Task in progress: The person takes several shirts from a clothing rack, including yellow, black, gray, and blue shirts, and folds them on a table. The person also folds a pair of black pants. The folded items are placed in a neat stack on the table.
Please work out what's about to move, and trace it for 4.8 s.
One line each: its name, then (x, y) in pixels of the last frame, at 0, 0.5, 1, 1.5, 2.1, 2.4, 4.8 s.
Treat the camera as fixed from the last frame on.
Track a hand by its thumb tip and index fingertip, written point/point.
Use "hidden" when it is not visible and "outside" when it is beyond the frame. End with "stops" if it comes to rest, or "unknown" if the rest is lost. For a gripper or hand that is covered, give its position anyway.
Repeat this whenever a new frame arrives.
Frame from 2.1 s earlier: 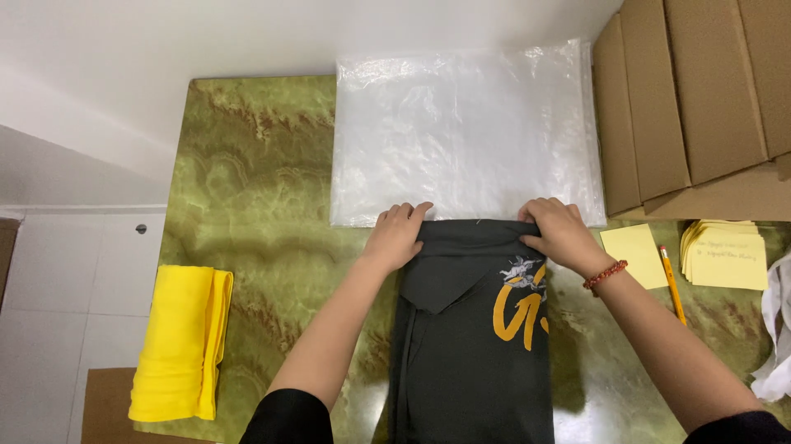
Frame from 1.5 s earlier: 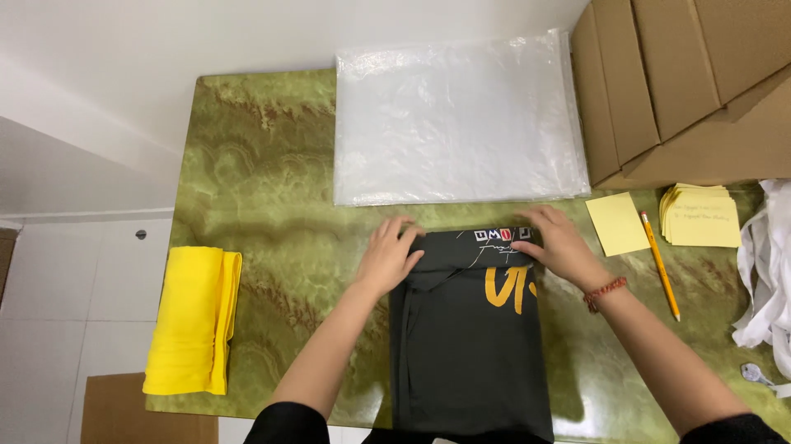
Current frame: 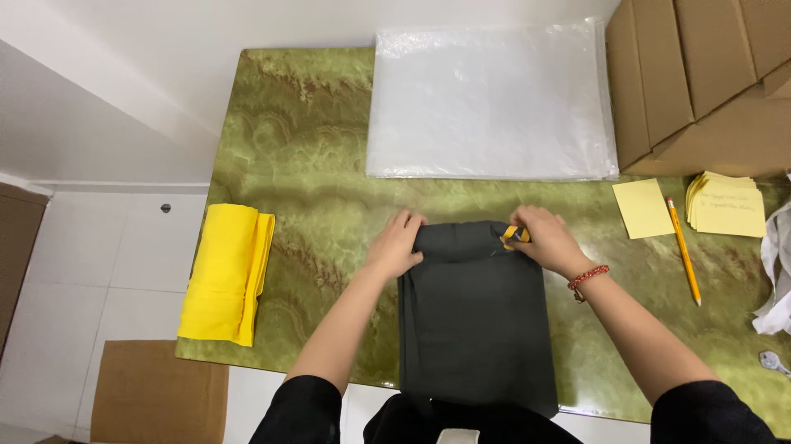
black printed T-shirt: (476, 314) (473, 322) (478, 301) (470, 273) (467, 266) (473, 278) hidden
left hand: (420, 256)/(424, 225) (408, 292)/(410, 272) (426, 261)/(428, 227) (422, 250)/(423, 240) (429, 297)/(434, 273) (438, 289)/(434, 272) unknown
right hand: (510, 245)/(515, 228) (508, 289)/(511, 268) (519, 244)/(519, 226) (520, 243)/(523, 227) (525, 282)/(518, 268) (514, 277)/(512, 246) unknown

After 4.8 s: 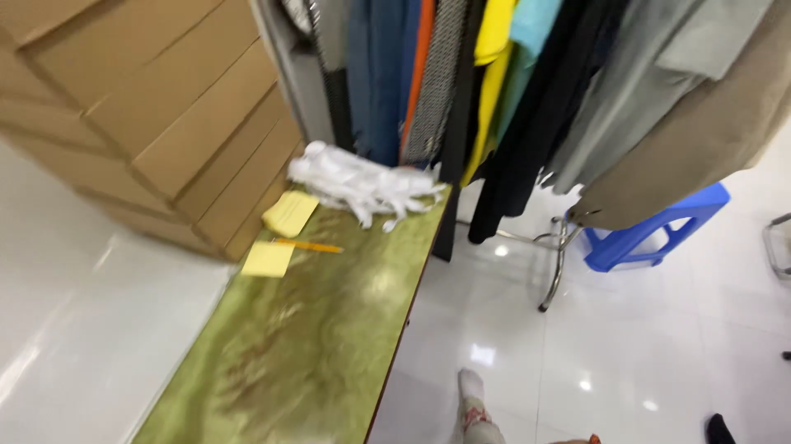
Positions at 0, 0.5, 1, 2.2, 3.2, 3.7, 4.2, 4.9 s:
light gray T-shirt with small black label: hidden (685, 40) (685, 40) (680, 57) (655, 98) (621, 120) (642, 125) (659, 195)

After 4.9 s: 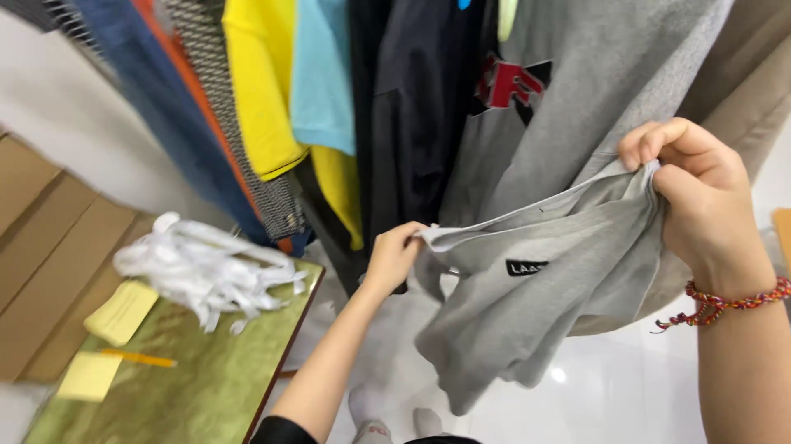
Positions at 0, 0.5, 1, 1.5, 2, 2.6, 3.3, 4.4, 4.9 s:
light gray T-shirt with small black label: (531, 290) (399, 344) outside outside outside outside outside outside outside
left hand: (418, 242)/(433, 234) (284, 362)/(291, 358) outside outside outside outside outside outside outside
right hand: (654, 187)/(648, 166) (490, 271)/(478, 266) outside outside outside outside outside outside outside

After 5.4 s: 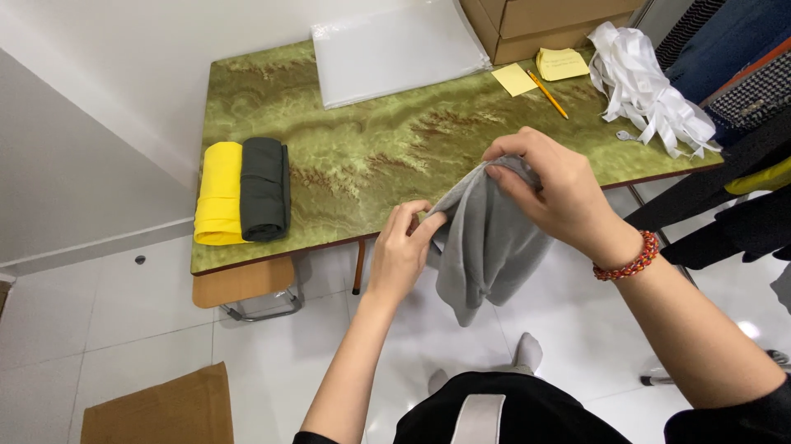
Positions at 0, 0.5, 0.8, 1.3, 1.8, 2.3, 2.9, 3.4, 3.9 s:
light gray T-shirt with small black label: (488, 241) (510, 240) (522, 223) (547, 209) (565, 215) (511, 202) (440, 146) (409, 59) (398, 67)
left hand: (428, 227)/(443, 217) (435, 222)/(437, 213) (425, 229)/(428, 227) (463, 237)/(465, 229) (409, 217)/(420, 208) (354, 199)/(353, 197) (257, 152)/(262, 151) (262, 58)/(262, 58) (305, 64)/(303, 68)
right hand: (490, 168)/(485, 157) (518, 148)/(510, 147) (553, 127)/(544, 126) (587, 113)/(578, 110) (684, 107)/(664, 100) (615, 104)/(592, 90) outside outside (400, 2)/outside

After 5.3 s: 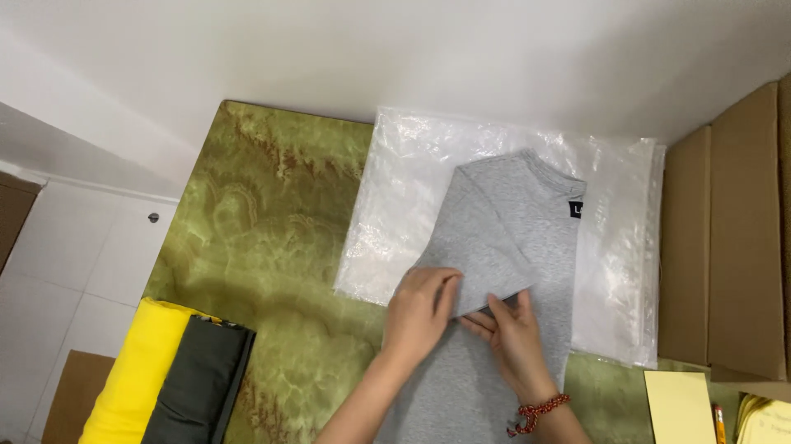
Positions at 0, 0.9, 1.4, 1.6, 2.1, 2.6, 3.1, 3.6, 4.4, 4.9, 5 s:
light gray T-shirt with small black label: (494, 290) (489, 284) (483, 318) (478, 323) (474, 359) (472, 377) (465, 426) outside outside outside outside
left hand: (454, 282)/(459, 274) (465, 191)/(452, 160) (435, 227)/(443, 227) (457, 232)/(460, 190) (439, 291)/(445, 281) (430, 283)/(449, 239) (419, 350)/(422, 328) (401, 377)/(415, 355) (366, 443)/(391, 412) outside outside/(378, 437)
right hand: (487, 297)/(498, 288) (563, 199)/(578, 182) (565, 255)/(563, 256) (555, 256)/(556, 225) (550, 331)/(543, 297) (551, 312)/(550, 290) (536, 382)/(547, 369) (549, 424)/(550, 397) outside outside outside

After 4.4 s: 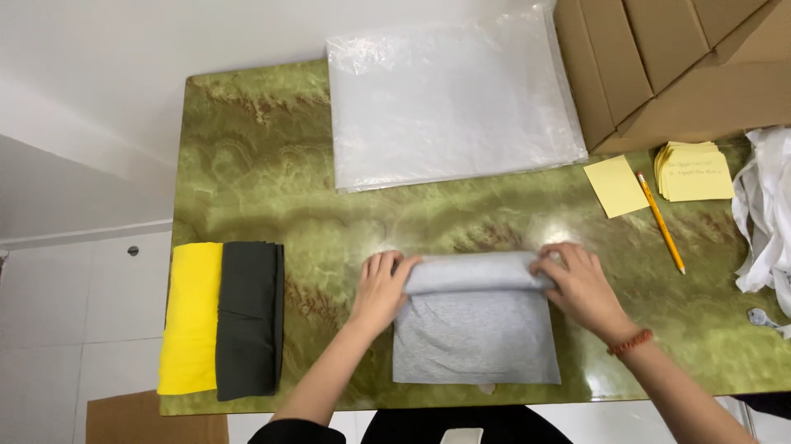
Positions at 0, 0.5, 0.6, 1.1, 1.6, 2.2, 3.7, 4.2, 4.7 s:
light gray T-shirt with small black label: (476, 316) (471, 330) (471, 331) (477, 363) (450, 335) (352, 302) hidden hidden hidden
left hand: (403, 295)/(415, 260) (415, 318)/(413, 284) (414, 318)/(410, 272) (438, 382)/(430, 328) (421, 374)/(418, 328) (334, 359)/(342, 332) (605, 399)/(619, 369) outside unknown
right hand: (545, 294)/(536, 274) (513, 296)/(515, 270) (514, 296)/(515, 275) (522, 364)/(530, 347) (490, 348)/(478, 297) (375, 336)/(364, 285) outside outside unknown

